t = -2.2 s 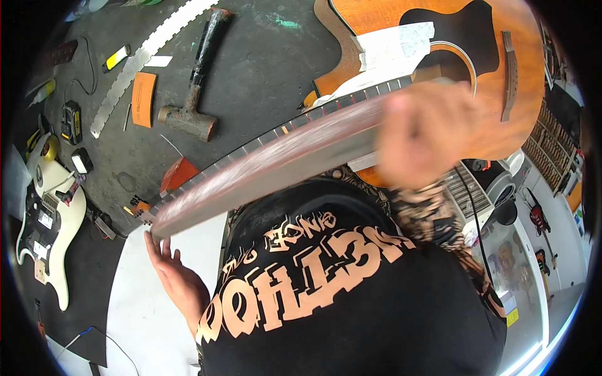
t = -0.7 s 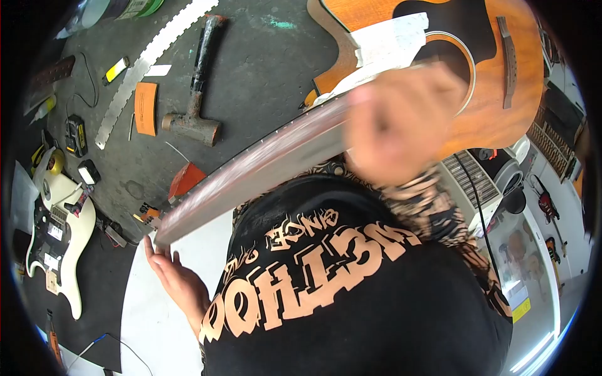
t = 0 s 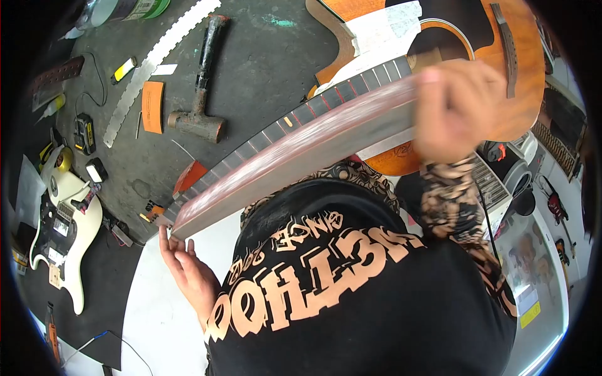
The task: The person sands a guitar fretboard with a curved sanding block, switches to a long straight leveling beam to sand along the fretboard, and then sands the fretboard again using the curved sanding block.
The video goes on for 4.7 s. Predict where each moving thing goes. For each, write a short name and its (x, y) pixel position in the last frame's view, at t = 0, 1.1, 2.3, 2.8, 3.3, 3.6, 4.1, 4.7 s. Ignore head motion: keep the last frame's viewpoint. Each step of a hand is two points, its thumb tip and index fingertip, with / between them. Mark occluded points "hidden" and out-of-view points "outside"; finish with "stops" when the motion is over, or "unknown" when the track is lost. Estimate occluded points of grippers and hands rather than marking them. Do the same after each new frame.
gray sanding beam with worn abrasive edge: (296, 152) (300, 161) (323, 157) (329, 157) (298, 171) (327, 152) (295, 164) (336, 128)
left hand: (166, 253)/(161, 230) (184, 249)/(171, 230) (343, 151)/(339, 121) (338, 159)/(335, 127) (305, 170)/(294, 141) (324, 165)/(319, 119) (293, 165)/(281, 130) (333, 144)/(333, 91)
right hand: (404, 77)/(411, 88) (421, 87)/(426, 96) (457, 110)/(427, 116) (453, 112)/(426, 121) (435, 123)/(397, 130) (442, 114)/(410, 118) (425, 110)/(383, 117) (456, 88)/(428, 89)

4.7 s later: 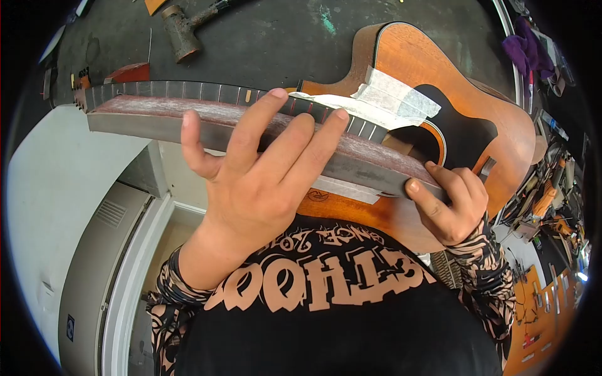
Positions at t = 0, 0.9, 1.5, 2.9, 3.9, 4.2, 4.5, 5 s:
gray sanding beam with worn abrasive edge: (287, 136) (239, 120) (269, 120) (248, 95) (210, 131) (176, 131) hidden outside
left hand: (272, 147)/(315, 107) (222, 131)/(251, 88) (248, 129)/(272, 96) (161, 108)/(148, 87) (152, 145)/(150, 114) (123, 162)/(105, 138) unknown
right hand: (406, 185)/(388, 170) (379, 173)/(347, 147) (396, 174)/(369, 151) (373, 161)/(320, 146) (362, 183)/(314, 169) (394, 174)/(370, 152) unknown

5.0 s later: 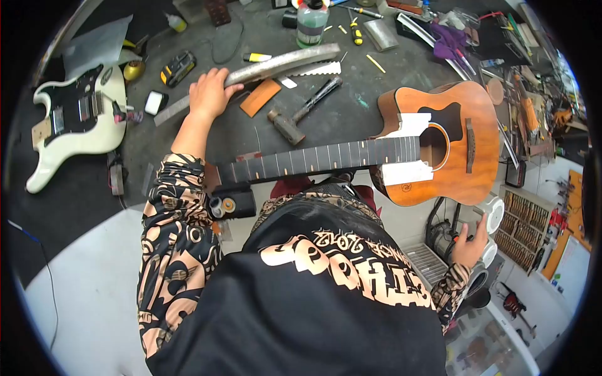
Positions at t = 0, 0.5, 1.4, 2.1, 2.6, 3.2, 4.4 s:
gray sanding beam with worn abrasive edge: (245, 76) (242, 67) (259, 90) stops
long reddish-brown leveling beam with green tape: hidden hidden hidden hidden hidden (544, 205) (548, 163)
left hand: (241, 86)/(225, 76) (222, 83)/(209, 63) (329, 274)/(311, 272) (258, 222)/(250, 218) (307, 197)/(302, 189) (289, 259)/(279, 251) (405, 225)/(395, 221)
right hand: (466, 225)/(485, 212) (474, 239)/(489, 228) (451, 215)/(453, 208) (392, 273)/(396, 269) (335, 307)/(333, 307) (375, 306)/(375, 305) (535, 151)/(529, 160)

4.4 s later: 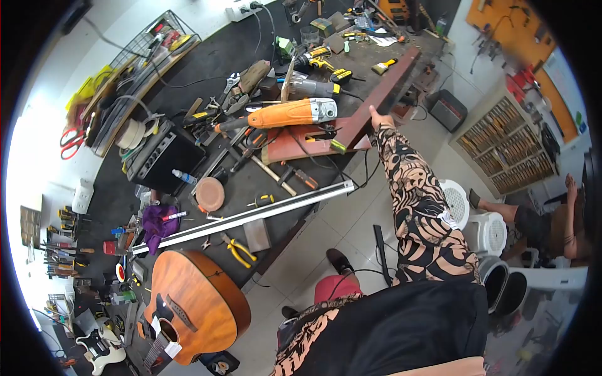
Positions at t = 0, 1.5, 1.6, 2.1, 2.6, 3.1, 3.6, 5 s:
long reddish-brown leveling beam with green tape: (378, 100) outside outside outside outside outside outside (118, 350)
left hand: (271, 351)/(266, 350) outside/(281, 359) outside outside outside outside outside (152, 367)/(146, 360)
right hand: (367, 108)/(385, 120) (309, 371)/(296, 345) outside/(279, 370) outside outside outside outside (158, 340)/(160, 341)

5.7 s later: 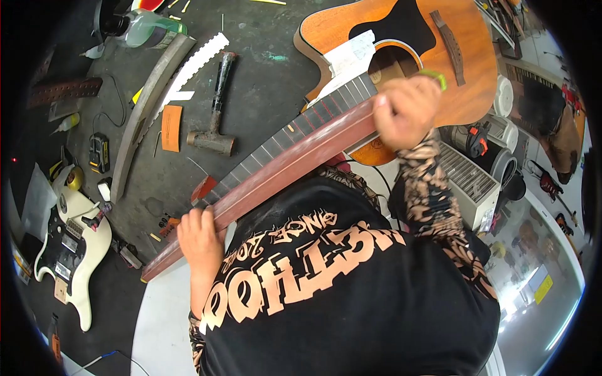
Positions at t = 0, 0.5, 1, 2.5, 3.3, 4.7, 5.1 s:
long reddish-brown leveling beam with green tape: (280, 172) (294, 158) (299, 153) (261, 188) (304, 162) (277, 179) (276, 180)
left hand: (221, 227)/(211, 205) (226, 224)/(217, 202) (230, 225)/(222, 201) (211, 241)/(197, 225) (208, 243)/(198, 224) (196, 254)/(187, 235) (194, 257)/(184, 238)
right hand: (380, 94)/(386, 100) (393, 80)/(400, 87) (391, 76)/(401, 83) (396, 81)/(403, 79) (402, 78)/(411, 78) (376, 104)/(384, 102) (368, 107)/(380, 105)

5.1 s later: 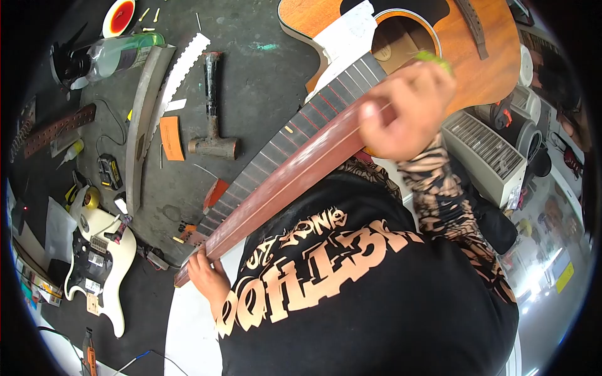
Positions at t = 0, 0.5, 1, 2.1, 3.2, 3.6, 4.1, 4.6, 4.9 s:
long reddish-brown leveling beam with green tape: (282, 183) (300, 168) (285, 170) (279, 156) (280, 148) (275, 154) (271, 172) (259, 197) (276, 187)
left hand: (214, 260)/(202, 244) (223, 256)/(210, 237) (215, 258)/(202, 241) (203, 254)/(190, 236) (203, 252)/(191, 236) (204, 254)/(192, 238) (206, 257)/(193, 241) (205, 266)/(193, 251) (210, 264)/(197, 249)
right hand: (375, 96)/(390, 91) (397, 72)/(409, 68) (371, 73)/(386, 71) (364, 60)/(380, 55) (363, 53)/(376, 52) (359, 58)/(374, 58) (347, 87)/(365, 83) (323, 122)/(343, 120) (342, 114)/(357, 112)

